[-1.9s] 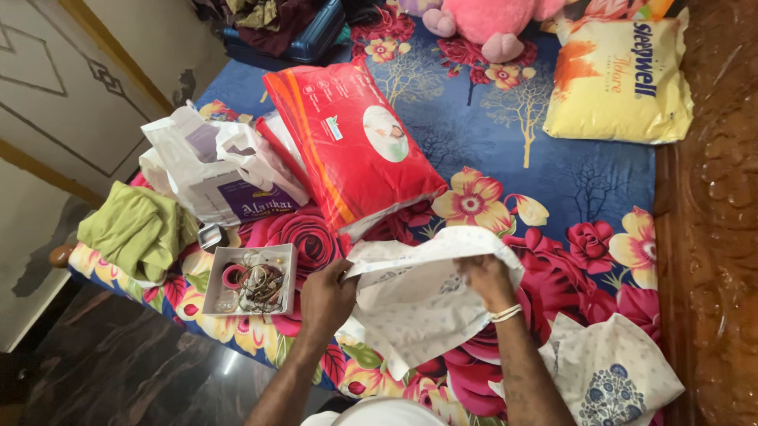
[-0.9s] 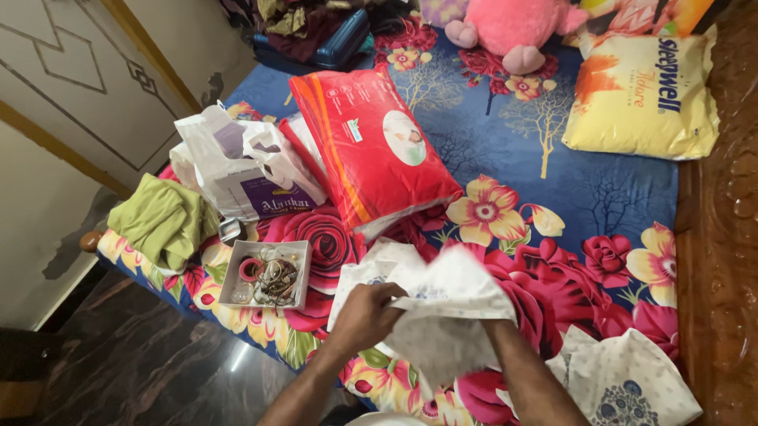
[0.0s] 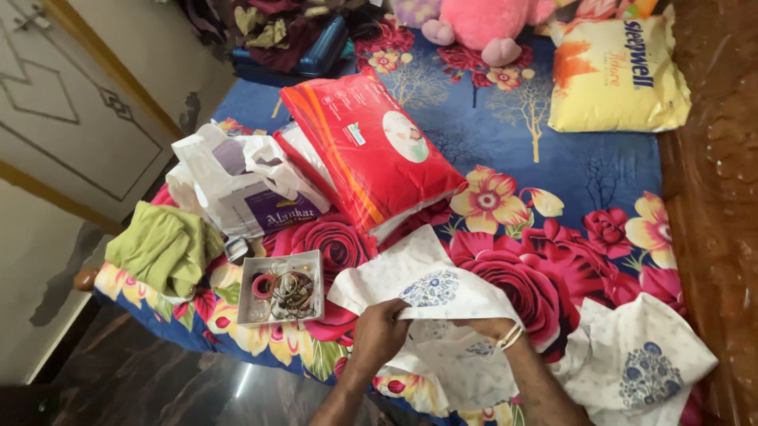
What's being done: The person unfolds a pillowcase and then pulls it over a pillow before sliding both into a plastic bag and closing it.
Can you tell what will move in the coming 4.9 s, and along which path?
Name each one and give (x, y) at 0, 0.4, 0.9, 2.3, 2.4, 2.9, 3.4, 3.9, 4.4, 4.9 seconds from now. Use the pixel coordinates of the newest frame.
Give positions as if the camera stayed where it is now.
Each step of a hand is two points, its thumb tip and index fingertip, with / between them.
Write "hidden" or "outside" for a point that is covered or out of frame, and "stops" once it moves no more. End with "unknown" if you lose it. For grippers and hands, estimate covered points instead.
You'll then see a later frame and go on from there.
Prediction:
white pillowcase with blue motifs: (436, 308) (425, 316) (434, 295) (614, 158) (588, 176) (523, 230) (519, 226) (524, 222) (539, 211) (531, 209)
left hand: (410, 317)/(408, 307) (361, 319)/(364, 302) (354, 302)/(356, 294) (476, 151)/(483, 132) (464, 184)/(474, 171) (433, 257)/(434, 247) (432, 239)/(431, 241) (442, 231)/(449, 227) (468, 196)/(473, 196) (477, 199)/(471, 199)
right hand: (450, 314)/(449, 294) (447, 320)/(448, 296) (473, 283)/(464, 263) (623, 165)/(625, 156) (582, 213)/(584, 209) (502, 314)/(508, 302) (512, 313)/(523, 316) (562, 321)/(572, 317) (574, 295)/(578, 287) (559, 300)/(586, 278)

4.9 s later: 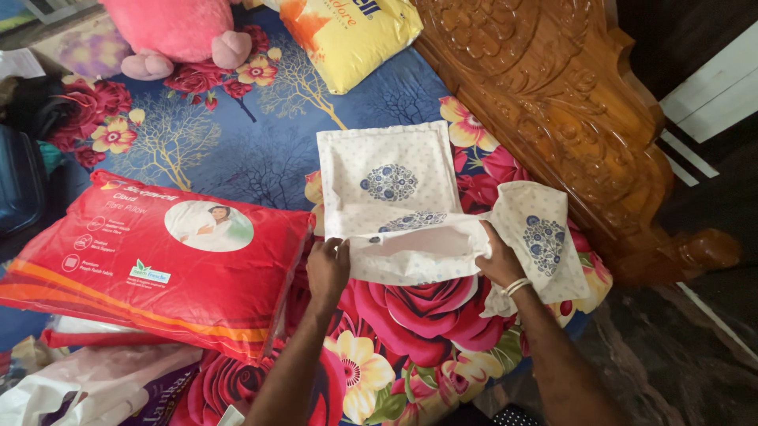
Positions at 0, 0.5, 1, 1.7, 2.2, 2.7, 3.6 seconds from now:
white pillowcase with blue motifs: (397, 204) (399, 203) (397, 204) (398, 219) (398, 225) (397, 226) (409, 111)
left hand: (346, 240)/(340, 241) (342, 251)/(338, 249) (333, 244)/(334, 254) (337, 305)/(335, 298) (346, 317)/(346, 315) (340, 323)/(335, 319) (275, 148)/(271, 142)
right hand: (481, 260)/(482, 221) (481, 264)/(487, 223) (491, 253)/(490, 223) (486, 289)/(502, 264) (487, 290)/(492, 288) (488, 301)/(483, 299) (560, 83)/(557, 57)

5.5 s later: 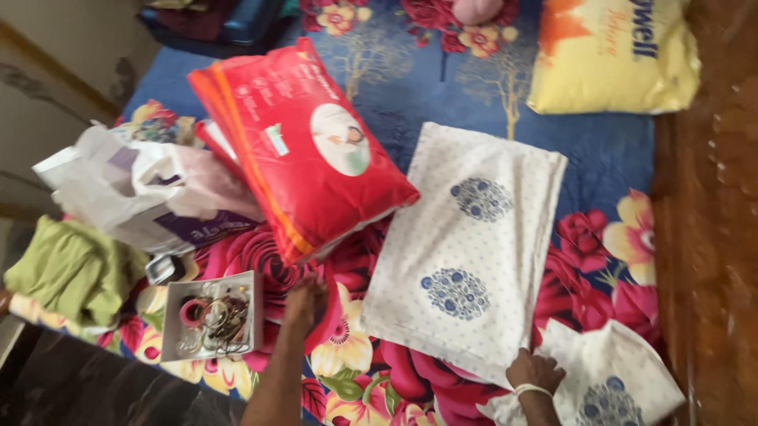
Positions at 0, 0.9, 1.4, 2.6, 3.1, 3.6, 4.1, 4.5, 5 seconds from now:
white pillowcase with blue motifs: (468, 248) (439, 250) (457, 256) stops
pillow in red and clear plastic bag: (302, 148) (278, 188) (321, 277) (351, 347) (378, 376) outside outside outside outside
left hand: (319, 277)/(316, 275) (296, 268)/(284, 263) (309, 390)/(318, 360) (323, 308)/(327, 292) (365, 344)/(362, 337) outside outside (307, 410)/(314, 367) outside/(225, 386)
right hand: (517, 366)/(520, 359) (374, 337)/(372, 327) (416, 349)/(407, 333) (424, 425)/(428, 413) outside outside/(539, 425) outside outside outside

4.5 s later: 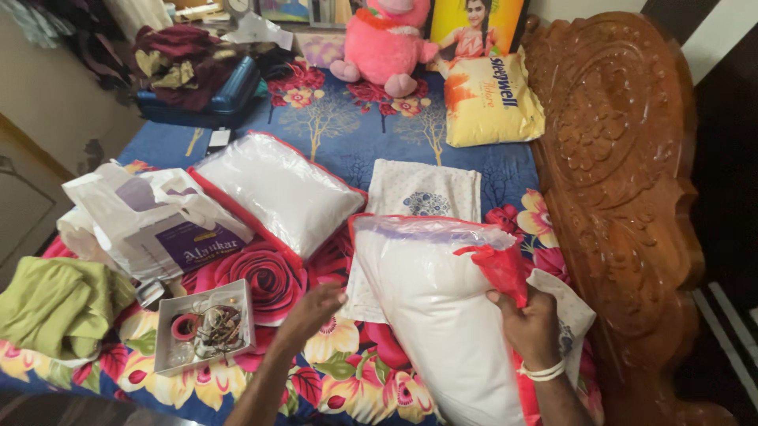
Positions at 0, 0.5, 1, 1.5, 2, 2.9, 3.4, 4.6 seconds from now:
pillow in red and clear plastic bag: (444, 314) (401, 301) (397, 297) (402, 296) (400, 300) (397, 305) (402, 308) (398, 311)
left hand: (344, 298)/(340, 285) (312, 281)/(298, 252) (317, 274)/(309, 256) (316, 280)/(308, 261) (313, 288)/(305, 270) (310, 297)/(303, 277) (316, 297)/(307, 276) (312, 307)/(303, 280)
right hand: (492, 293)/(496, 289) (485, 296)/(493, 291) (507, 299)/(546, 243) (531, 271)/(533, 261) (511, 286)/(532, 267) (502, 296)/(521, 284) (530, 309)/(542, 296) (519, 299)/(526, 287)

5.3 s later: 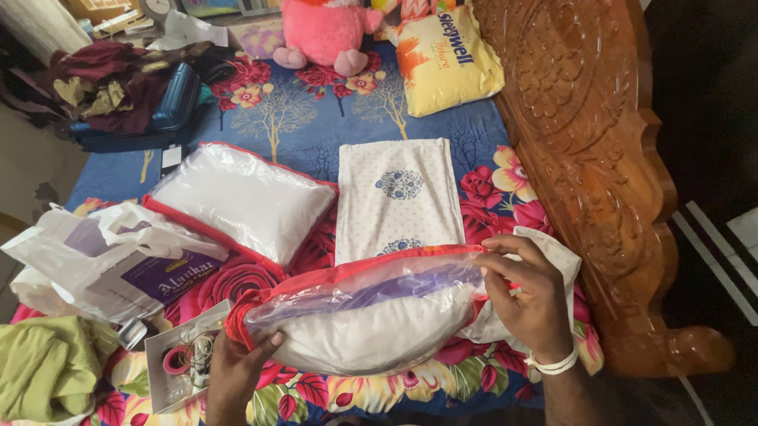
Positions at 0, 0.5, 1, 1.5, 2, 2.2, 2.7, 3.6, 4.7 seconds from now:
left hand: (281, 335)/(269, 311) (278, 339)/(270, 313) (264, 333)/(211, 287) (468, 260)/(480, 234) (470, 271)/(478, 258) (464, 271)/(472, 254) (464, 265)/(479, 244) (475, 278)/(486, 258) (469, 283)/(483, 261)
right hand: (487, 270)/(475, 253) (488, 269)/(496, 256) (486, 281)/(490, 263) (488, 292)/(490, 271) (488, 299)/(505, 271) (494, 290)/(513, 265) (496, 293)/(501, 279) (487, 315)/(491, 299) (512, 302)/(515, 291)

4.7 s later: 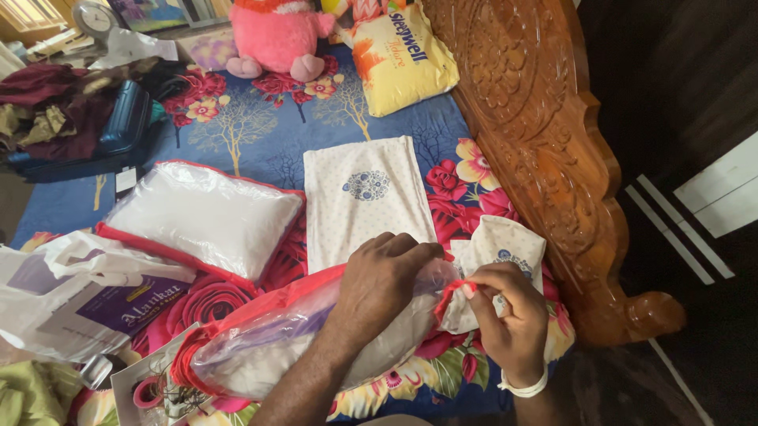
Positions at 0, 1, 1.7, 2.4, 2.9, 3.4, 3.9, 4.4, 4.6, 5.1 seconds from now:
pillow in red and clear plastic bag: (317, 334) (312, 337) (311, 340) (312, 341) (319, 339) (319, 340) (323, 343) (333, 331) (325, 306) (342, 282)
left hand: (425, 276)/(436, 253) (419, 276)/(437, 259) (422, 278)/(439, 265) (422, 276)/(438, 261) (433, 271)/(437, 260) (439, 274)/(433, 265) (428, 271)/(427, 246) (297, 304)/(276, 278) (219, 303)/(176, 276) (248, 268)/(225, 249)
right hand: (468, 289)/(469, 279) (455, 292)/(446, 282) (454, 287)/(443, 269) (466, 279)/(452, 266) (467, 286)/(450, 261) (477, 288)/(457, 270) (450, 312)/(435, 266) (410, 287)/(406, 252) (401, 253)/(403, 216) (398, 218)/(408, 182)

